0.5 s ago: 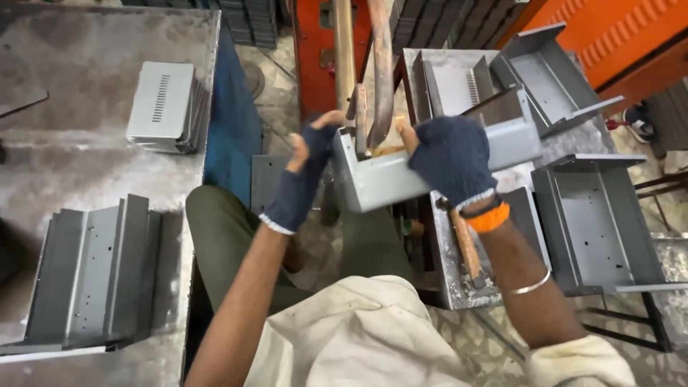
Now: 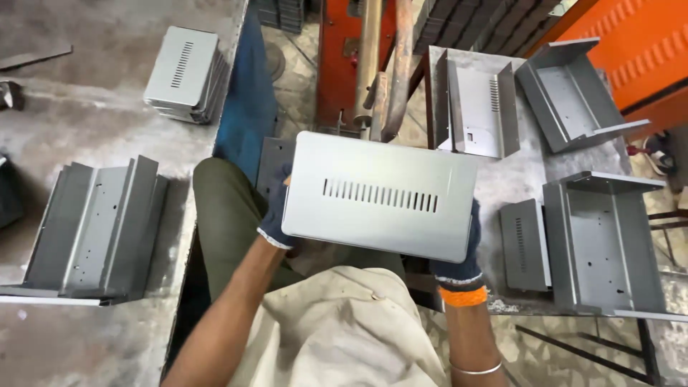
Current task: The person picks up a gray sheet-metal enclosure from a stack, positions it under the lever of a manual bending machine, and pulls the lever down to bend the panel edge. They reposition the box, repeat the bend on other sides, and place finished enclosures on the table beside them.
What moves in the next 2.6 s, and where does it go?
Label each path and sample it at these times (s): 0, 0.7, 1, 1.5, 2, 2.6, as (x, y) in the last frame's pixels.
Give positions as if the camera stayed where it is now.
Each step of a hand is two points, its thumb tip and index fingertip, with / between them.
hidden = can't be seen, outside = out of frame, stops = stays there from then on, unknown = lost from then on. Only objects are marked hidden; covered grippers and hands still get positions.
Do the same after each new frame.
gray sheet-metal enclosure: (381, 197) (303, 98) (301, 91) (304, 93) (305, 79) (315, 81)
left hand: (297, 155)/(319, 166) (368, 101)/(351, 104) (363, 101)/(350, 104) (359, 106)/(350, 98) (365, 104)/(358, 96) (378, 85)/(364, 84)
right hand: (473, 200)/(449, 207) (380, 163)/(408, 106) (381, 161)/(406, 112) (379, 158)/(403, 119) (388, 151)/(408, 105) (414, 130)/(422, 107)

